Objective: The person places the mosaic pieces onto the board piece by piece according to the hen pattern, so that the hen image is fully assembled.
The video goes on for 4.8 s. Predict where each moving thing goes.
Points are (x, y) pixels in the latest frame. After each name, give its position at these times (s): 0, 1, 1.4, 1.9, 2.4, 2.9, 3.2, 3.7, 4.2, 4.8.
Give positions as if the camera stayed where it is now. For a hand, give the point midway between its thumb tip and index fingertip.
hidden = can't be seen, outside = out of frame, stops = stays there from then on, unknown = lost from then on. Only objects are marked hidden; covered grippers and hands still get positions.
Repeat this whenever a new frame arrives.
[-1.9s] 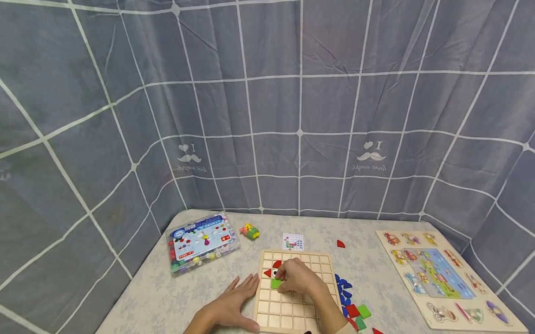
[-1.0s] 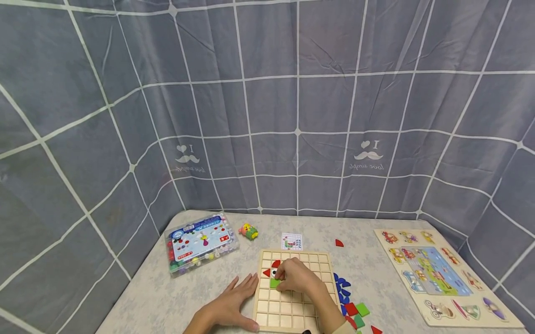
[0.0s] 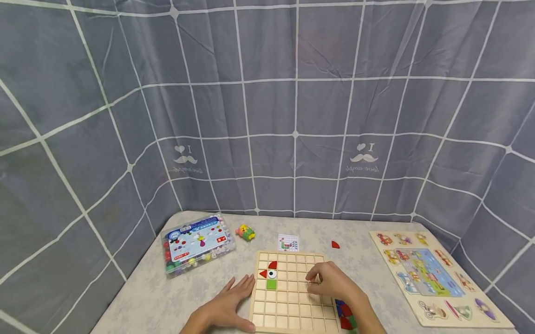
light green square tile: (357, 309) (357, 309) (357, 305) (360, 303) (359, 303) (358, 303) (358, 302) (358, 302) (357, 301) (349, 297)
right hand: (303, 287) (353, 312) (355, 310) (358, 308) (357, 308) (359, 307) (359, 308) (358, 307) (357, 306) (348, 303)

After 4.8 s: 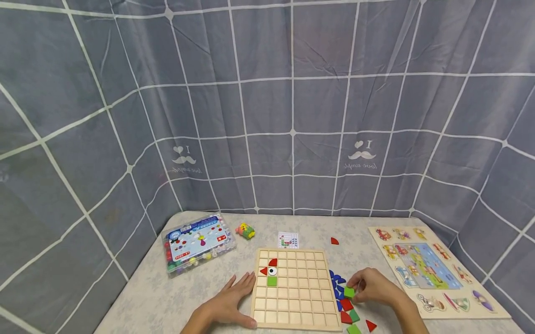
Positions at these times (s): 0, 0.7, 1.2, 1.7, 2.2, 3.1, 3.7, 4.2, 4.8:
light green square tile: (349, 292) (310, 289) (285, 291) (272, 292) stops
right hand: (348, 298) (308, 293) (283, 295) (270, 297) (270, 297) (270, 296) (288, 299) (320, 306) (347, 313)

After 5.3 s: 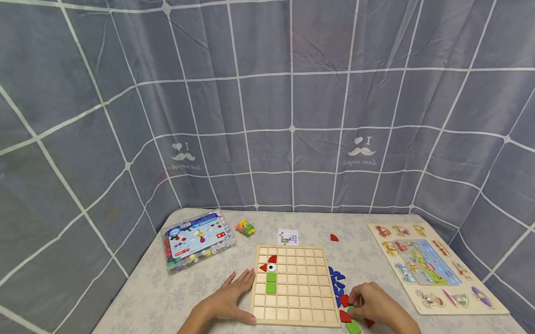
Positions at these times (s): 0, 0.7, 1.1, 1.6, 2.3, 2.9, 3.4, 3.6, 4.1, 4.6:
dark green quarter-circle tile: (352, 310) (356, 306) (359, 304) (359, 306) (358, 300) (322, 292) (284, 298) (276, 298) (271, 299) (271, 298)
right hand: (348, 312) (350, 307) (354, 309) (356, 310) (354, 306) (318, 298) (281, 302) (273, 303) (268, 305) (268, 304)

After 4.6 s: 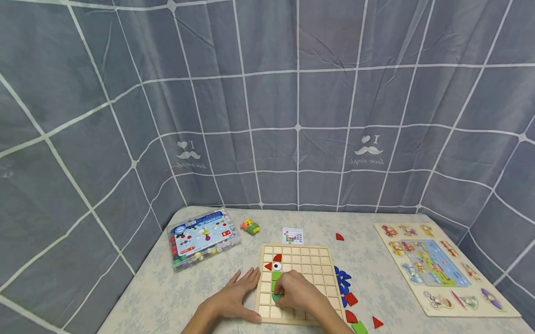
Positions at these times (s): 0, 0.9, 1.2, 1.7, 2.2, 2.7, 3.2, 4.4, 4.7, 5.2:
right hand: (273, 304) (287, 305) (295, 307) (307, 306) (323, 307) (347, 320) (352, 321) (358, 327) stops

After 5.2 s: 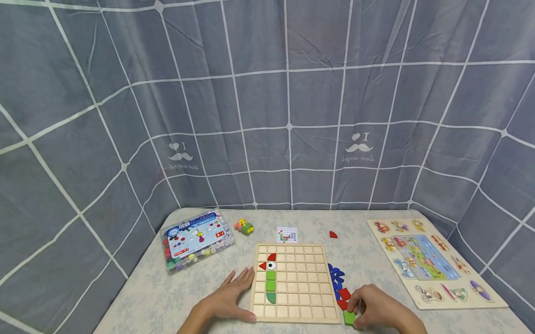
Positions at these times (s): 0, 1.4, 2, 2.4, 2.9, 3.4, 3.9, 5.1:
light green square tile: (349, 318) (294, 294) (284, 296) stops
right hand: (350, 323) (293, 298) (283, 301) (280, 302) (279, 302) (279, 302) (281, 302) (337, 307)

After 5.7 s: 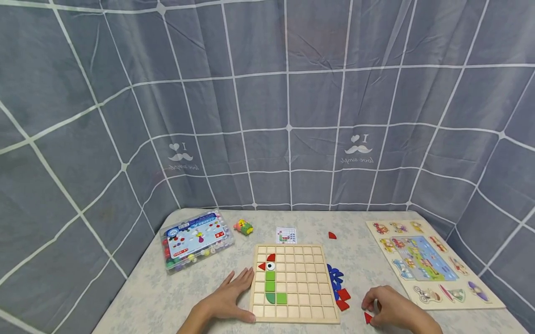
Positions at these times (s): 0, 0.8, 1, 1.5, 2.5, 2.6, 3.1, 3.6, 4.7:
red triangle tile: (368, 317) (362, 315) (363, 315) (356, 312) (310, 293) (303, 293) (283, 308) (282, 311) (280, 313)
right hand: (364, 319) (359, 318) (361, 319) (354, 315) (308, 295) (300, 297) (281, 313) stops

